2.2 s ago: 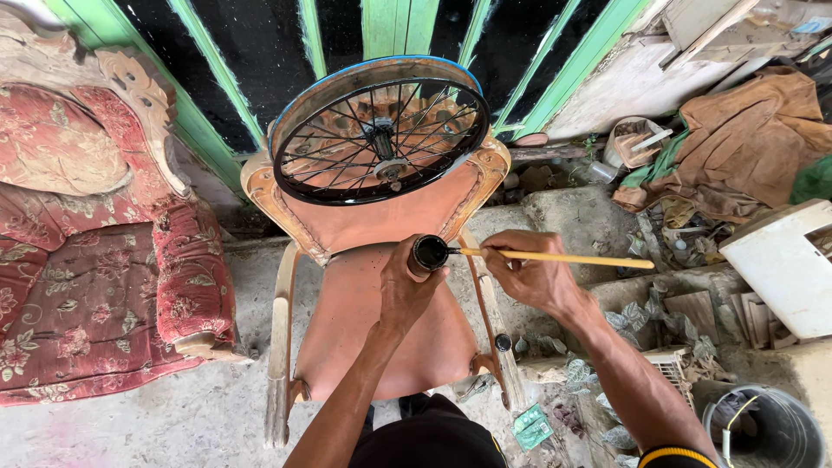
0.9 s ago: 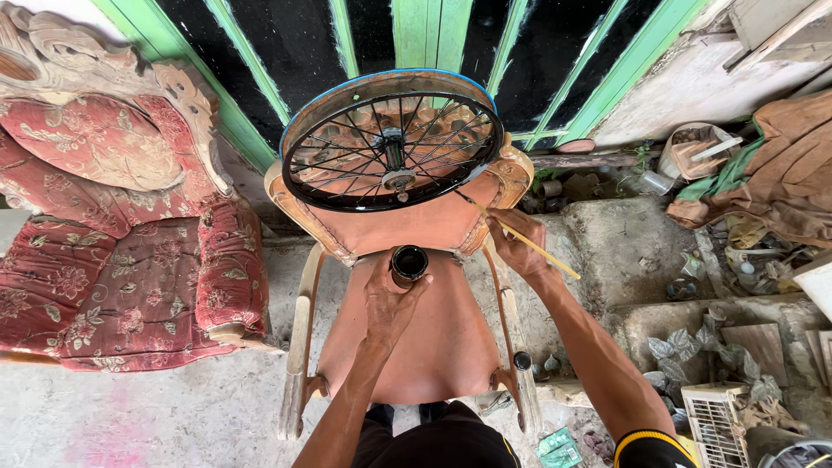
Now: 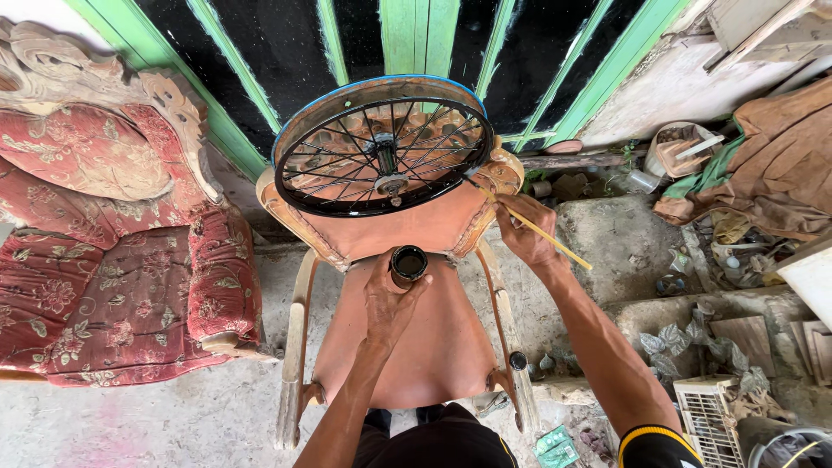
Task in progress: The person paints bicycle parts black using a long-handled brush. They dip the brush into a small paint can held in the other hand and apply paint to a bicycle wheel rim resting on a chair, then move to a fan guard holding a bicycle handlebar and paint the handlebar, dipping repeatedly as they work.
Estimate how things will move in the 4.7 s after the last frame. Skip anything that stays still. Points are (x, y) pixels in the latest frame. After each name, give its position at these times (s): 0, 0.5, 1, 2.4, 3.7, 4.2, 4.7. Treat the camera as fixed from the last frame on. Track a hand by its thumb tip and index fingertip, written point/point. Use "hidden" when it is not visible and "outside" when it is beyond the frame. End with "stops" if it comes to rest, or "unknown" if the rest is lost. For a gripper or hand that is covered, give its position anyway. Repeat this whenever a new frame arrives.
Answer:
long yellow-handled paintbrush: (528, 224) (539, 200) (536, 203) (575, 187) (571, 246) (567, 186) (555, 180)
small can of black paint: (408, 265) (430, 239) (430, 240) (410, 230) (417, 234) stops
left hand: (433, 279)/(408, 251) (449, 250)/(424, 225) (451, 251)/(427, 227) (430, 247)/(405, 219) (439, 247)/(416, 221) stops
right hand: (499, 202)/(496, 194) (511, 181)/(508, 174) (510, 183)/(507, 178) (521, 173)/(511, 169) (517, 239)/(508, 232) (530, 169)/(529, 161) (520, 164)/(518, 158)

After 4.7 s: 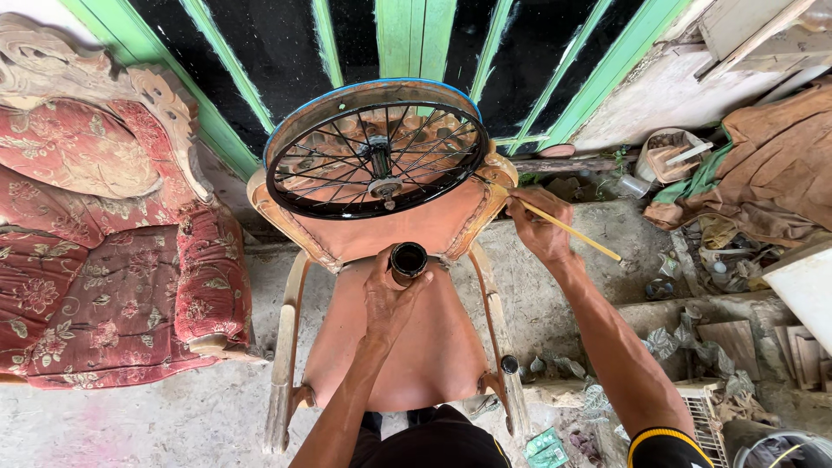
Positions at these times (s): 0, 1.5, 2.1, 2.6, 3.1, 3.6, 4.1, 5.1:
long yellow-handled paintbrush: (546, 217) (546, 209) (480, 216) (398, 209) (417, 209) (413, 212) (404, 217) (447, 236)
small can of black paint: (408, 261) (403, 262) (371, 260) (312, 261) (324, 262) (312, 263) (312, 260) (347, 275)
left hand: (430, 275)/(403, 248) (426, 276)/(403, 250) (392, 273)/(370, 246) (329, 275)/(311, 247) (340, 278)/(325, 246) (328, 279)/(314, 247) (328, 276)/(314, 244) (363, 290)/(349, 259)
right hand: (511, 199)/(510, 192) (510, 188)/(508, 184) (455, 192)/(453, 186) (375, 185)/(377, 183) (394, 182)/(395, 181) (390, 181)/(391, 183) (385, 193)/(385, 190) (426, 195)/(423, 196)

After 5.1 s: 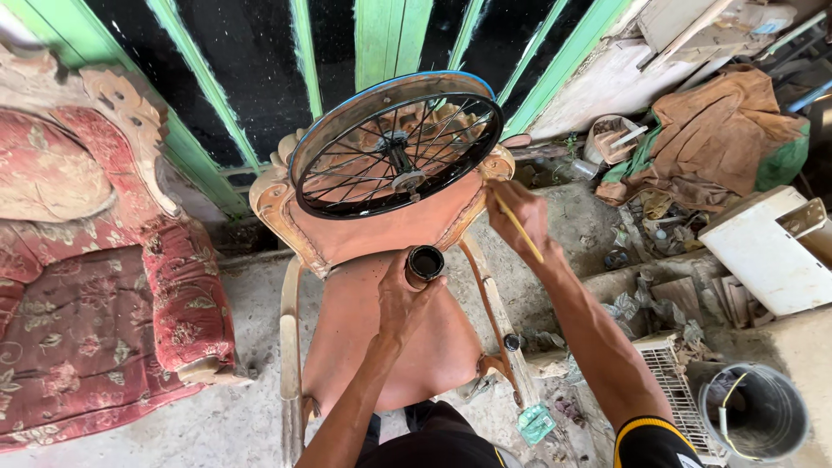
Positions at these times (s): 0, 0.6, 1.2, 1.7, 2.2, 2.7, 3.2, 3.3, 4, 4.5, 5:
long yellow-handled paintbrush: (514, 220) (532, 231) (621, 247) (580, 265) (595, 274) (543, 243) (505, 233) (503, 232) (511, 236) (536, 217) (542, 220)
small can of black paint: (424, 265) (452, 270) (462, 274) (467, 280) (463, 277) (423, 273) (408, 272) (406, 273) (408, 278) (410, 280) (413, 284)
left hand: (444, 278)/(422, 250) (474, 284)/(450, 256) (483, 289)/(461, 260) (487, 294)/(467, 263) (484, 292)/(463, 262) (445, 284)/(418, 260) (429, 285)/(403, 259) (427, 286)/(401, 259) (429, 290)/(405, 263) (432, 292)/(406, 264) (435, 295)/(410, 268)
right hand: (491, 183)/(486, 185) (520, 199)/(512, 204) (550, 253)/(541, 251) (521, 270)/(519, 265) (534, 269)/(528, 267) (519, 221)/(518, 211) (481, 212)/(480, 203) (479, 213)/(478, 203) (488, 209)/(483, 205) (513, 187)/(511, 184) (518, 190)/(515, 191)

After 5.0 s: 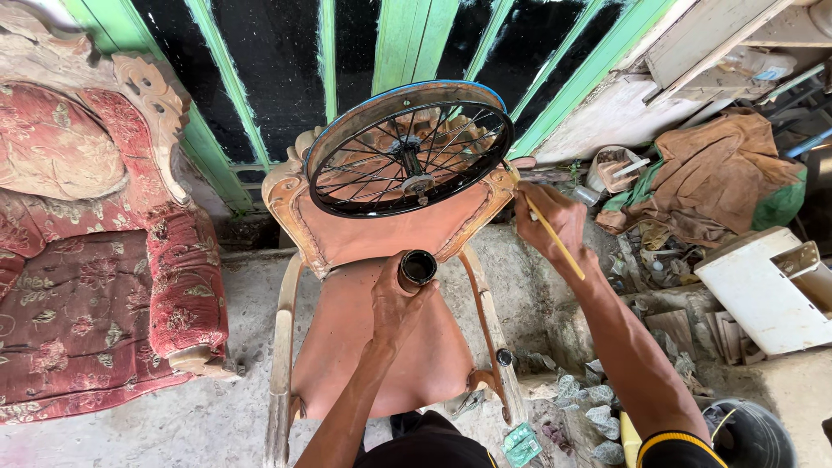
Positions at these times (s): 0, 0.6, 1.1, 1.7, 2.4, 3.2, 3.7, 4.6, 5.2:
long yellow-handled paintbrush: (542, 220) (533, 233) (529, 222) (519, 231) (493, 233) (487, 213) (512, 232) (478, 239) (500, 236)
small can of black paint: (416, 270) (433, 275) (438, 275) (436, 277) (420, 286) (422, 284) (427, 282) (418, 288) (423, 287)
left hand: (437, 282)/(414, 255) (453, 287)/(430, 260) (458, 287)/(434, 261) (455, 289)/(431, 261) (439, 298)/(414, 271) (442, 296)/(419, 270) (447, 294)/(423, 269) (438, 302)/(415, 275) (443, 300)/(419, 275)
right hand: (522, 190)/(519, 191) (510, 216)/(510, 210) (504, 204)/(504, 198) (501, 210)/(497, 206) (468, 215)/(465, 210) (469, 198)/(465, 194) (492, 206)/(488, 203) (448, 220)/(445, 215) (475, 215)/(471, 210)

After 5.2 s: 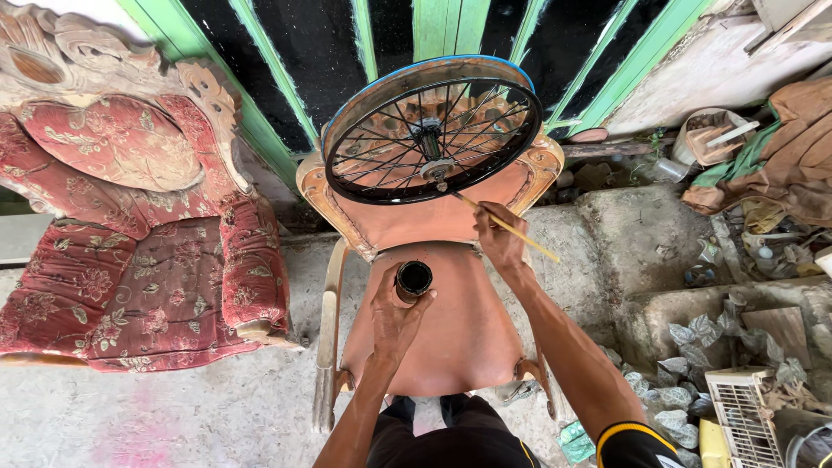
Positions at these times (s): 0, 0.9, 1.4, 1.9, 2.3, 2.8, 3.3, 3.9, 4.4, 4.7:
long yellow-handled paintbrush: (504, 225) (461, 221) (525, 218) (525, 217) (550, 222) (668, 219) (602, 194) (503, 234) (477, 222) (521, 202)
small can of black paint: (412, 279) (394, 274) (415, 269) (437, 264) (461, 265) (456, 265) (426, 267) (394, 272) (386, 274) (399, 269)
left hand: (434, 293)/(409, 266) (417, 287)/(389, 262) (435, 283)/(410, 256) (458, 280)/(433, 251) (481, 280)/(458, 253) (479, 280)/(454, 250) (452, 281)/(428, 255) (421, 283)/(396, 260) (416, 284)/(389, 262) (426, 281)/(398, 255)
right hand: (476, 202)/(473, 197) (429, 204)/(427, 200) (499, 194)/(497, 190) (503, 198)/(500, 192) (533, 199)/(527, 195) (621, 177)/(620, 166) (552, 155)/(552, 139) (453, 191)/(456, 176) (429, 181)/(431, 164) (471, 162)/(474, 146)

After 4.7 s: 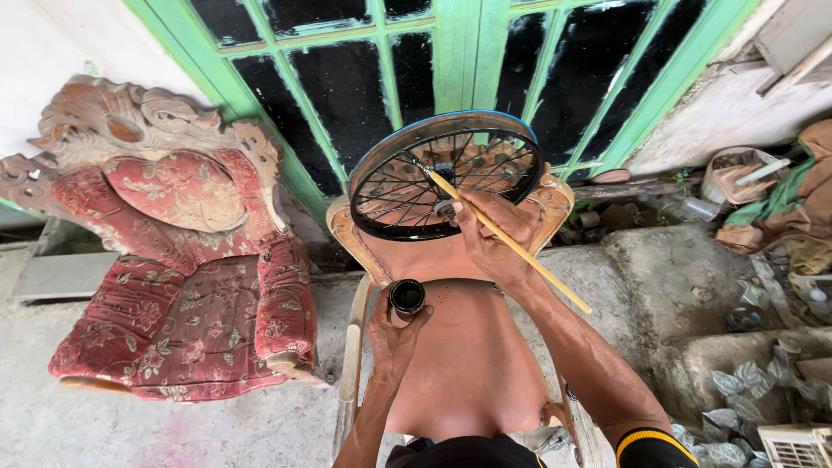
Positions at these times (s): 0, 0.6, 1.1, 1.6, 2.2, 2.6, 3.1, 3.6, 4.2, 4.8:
long yellow-handled paintbrush: (502, 235) (518, 228) (622, 209) (651, 202) (662, 222) (663, 295) hidden hidden (518, 383) outside
small can of black paint: (407, 298) (428, 295) (456, 291) (476, 291) (479, 294) (483, 300) (493, 306) (458, 324) (357, 345) (411, 392)
left hand: (431, 309)/(406, 286) (452, 306)/(430, 284) (480, 303)/(460, 281) (499, 305)/(480, 282) (501, 307)/(481, 284) (505, 314)/(482, 288) (515, 320)/(493, 294) (477, 341)/(461, 313) (375, 364)/(362, 333) (414, 422)/(423, 385)
right hand: (458, 202)/(461, 189) (474, 194)/(473, 184) (583, 174)/(580, 166) (619, 171)/(608, 171) (638, 193)/(631, 192) (629, 266)/(622, 260) (685, 412)/(650, 400) outside (483, 321)/(476, 314) outside

